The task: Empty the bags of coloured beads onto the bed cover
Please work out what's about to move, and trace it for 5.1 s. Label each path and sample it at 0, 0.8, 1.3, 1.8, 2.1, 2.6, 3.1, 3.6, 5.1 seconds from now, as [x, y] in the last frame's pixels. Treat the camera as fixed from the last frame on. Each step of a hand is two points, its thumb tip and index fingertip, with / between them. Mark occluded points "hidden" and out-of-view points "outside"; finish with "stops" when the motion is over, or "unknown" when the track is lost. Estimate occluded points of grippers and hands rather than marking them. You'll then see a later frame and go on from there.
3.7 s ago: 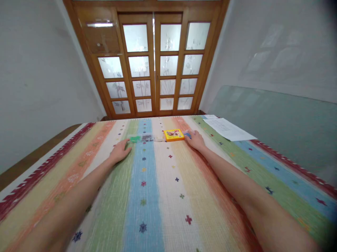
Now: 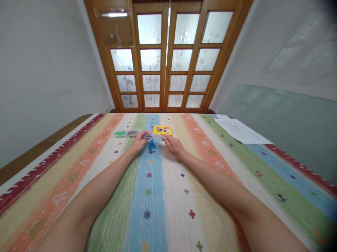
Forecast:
clear bag of blue beads: [154, 139] [156, 137] [160, 137] [176, 132] [179, 133] [183, 133] stops
left hand: [149, 141]/[152, 134] [153, 135]/[153, 127] [156, 138]/[156, 132] [154, 143]/[155, 140] [156, 146]/[156, 139] [156, 144]/[155, 134] [153, 143]/[153, 135] [152, 140]/[152, 132] [146, 131]/[147, 126]
right hand: [165, 141]/[160, 138] [162, 143]/[159, 132] [164, 141]/[161, 132] [180, 136]/[179, 132] [171, 140]/[169, 133] [168, 141]/[167, 137] [167, 142]/[167, 135] [166, 141]/[168, 137] [172, 134]/[170, 130]

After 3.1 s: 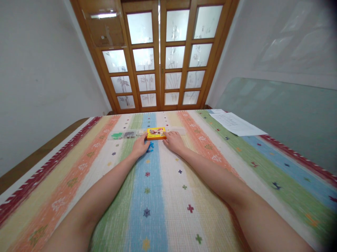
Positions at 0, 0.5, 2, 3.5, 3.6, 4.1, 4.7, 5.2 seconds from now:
left hand: [150, 143]/[150, 135] [148, 140]/[148, 132] [142, 131]/[142, 126] [140, 133]/[140, 129] [141, 132]/[141, 129] [146, 132]/[149, 131] [138, 130]/[148, 132] [144, 133]/[147, 134]
right hand: [164, 140]/[164, 133] [163, 139]/[164, 135] [167, 132]/[166, 128] [164, 136]/[159, 131] [163, 136]/[160, 129] [163, 139]/[164, 125] [164, 137]/[162, 127] [164, 134]/[164, 125]

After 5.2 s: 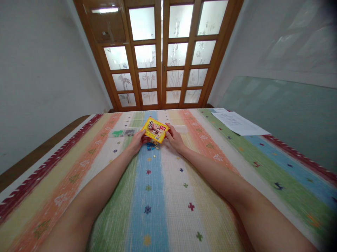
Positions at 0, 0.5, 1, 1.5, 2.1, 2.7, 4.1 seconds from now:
clear bag of pale beads: hidden [142, 131] [142, 131] [142, 131] [142, 131] [143, 132] [156, 136]
left hand: [146, 131]/[149, 132] [149, 131]/[152, 130] [158, 146]/[159, 140] [163, 158]/[167, 147] [158, 147]/[160, 147] [148, 138]/[149, 132] [159, 140]/[157, 131]
right hand: [166, 132]/[166, 124] [163, 137]/[158, 129] [168, 135]/[165, 129] [170, 132]/[169, 126] [169, 133]/[170, 129] [165, 137]/[163, 132] [161, 138]/[160, 135]

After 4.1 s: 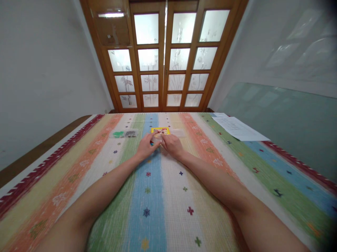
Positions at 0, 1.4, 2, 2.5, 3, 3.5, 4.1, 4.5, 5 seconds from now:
clear bag of pale beads: [157, 139] [156, 134] [145, 131] stops
clear bag of dark beads: [131, 134] [131, 134] [131, 134] [131, 134] [132, 132] [135, 133] [138, 132] [139, 133] [141, 132]
left hand: [160, 142]/[158, 133] [156, 137]/[157, 132] [148, 133]/[146, 128] [144, 133]/[139, 129] [137, 133]/[138, 129] [135, 138]/[133, 130] [142, 133]/[139, 129] [142, 134]/[141, 130] [144, 135]/[144, 130]
right hand: [162, 140]/[160, 137] [162, 141]/[159, 135] [160, 144]/[155, 137] [161, 142]/[156, 135] [165, 141]/[163, 138] [167, 137]/[163, 134] [169, 139]/[168, 134] [166, 142]/[163, 137] [163, 141]/[162, 134]

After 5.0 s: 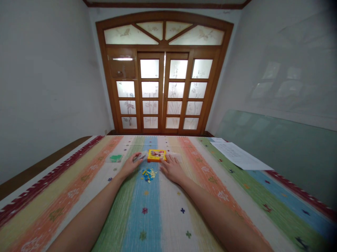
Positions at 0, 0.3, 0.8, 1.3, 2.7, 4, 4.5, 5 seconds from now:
clear bag of dark beads: [140, 157] [148, 163] [154, 166] [156, 163] [153, 159] [130, 158] stops
left hand: [142, 160]/[142, 154] [150, 166]/[150, 157] [158, 166]/[156, 155] [157, 168]/[152, 152] [150, 162]/[152, 152] [121, 155]/[122, 153] [114, 160]/[109, 154] [115, 157]/[110, 154]
right hand: [162, 167]/[161, 159] [164, 164]/[161, 156] [160, 169]/[158, 167] [168, 161]/[165, 161] [163, 166]/[159, 159] [160, 169]/[157, 162] stops

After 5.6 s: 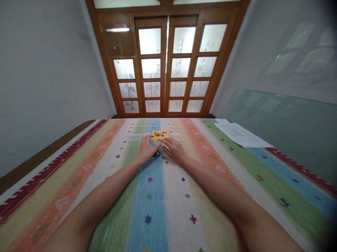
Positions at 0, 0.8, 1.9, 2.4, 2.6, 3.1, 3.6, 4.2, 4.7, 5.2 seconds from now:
clear bag of blue beads: [177, 137] [177, 137] [177, 137] [177, 137] [177, 137] [177, 137] [177, 137] [172, 134] [160, 134] [156, 133]
yellow plastic box: [161, 135] [161, 135] [161, 135] [161, 135] [161, 135] [161, 135] [161, 135] [155, 135] [143, 134] [140, 133]
clear bag of pale beads: [146, 135] [146, 135] [146, 135] [146, 135] [146, 135] [146, 135] [146, 135] [142, 135] [131, 135] [128, 134]
clear bag of green beads: [155, 143] [159, 144] [157, 138] [154, 136] [132, 129] [132, 133] [134, 135] [132, 134] [121, 133] [119, 133]
left hand: [159, 144]/[155, 136] [155, 146]/[154, 133] [152, 138]/[152, 135] [153, 138]/[149, 130] [132, 131]/[126, 125] [131, 133]/[125, 128] [131, 136]/[129, 132] [137, 139]/[135, 131] [125, 137]/[123, 130] [125, 136]/[121, 130]
right hand: [163, 147]/[160, 142] [171, 140]/[168, 138] [164, 146]/[161, 140] [163, 147]/[160, 138] [166, 143]/[164, 136] [169, 141]/[169, 137] [170, 143]/[170, 138] [165, 144]/[165, 137] [153, 142]/[152, 136] [152, 142]/[151, 136]

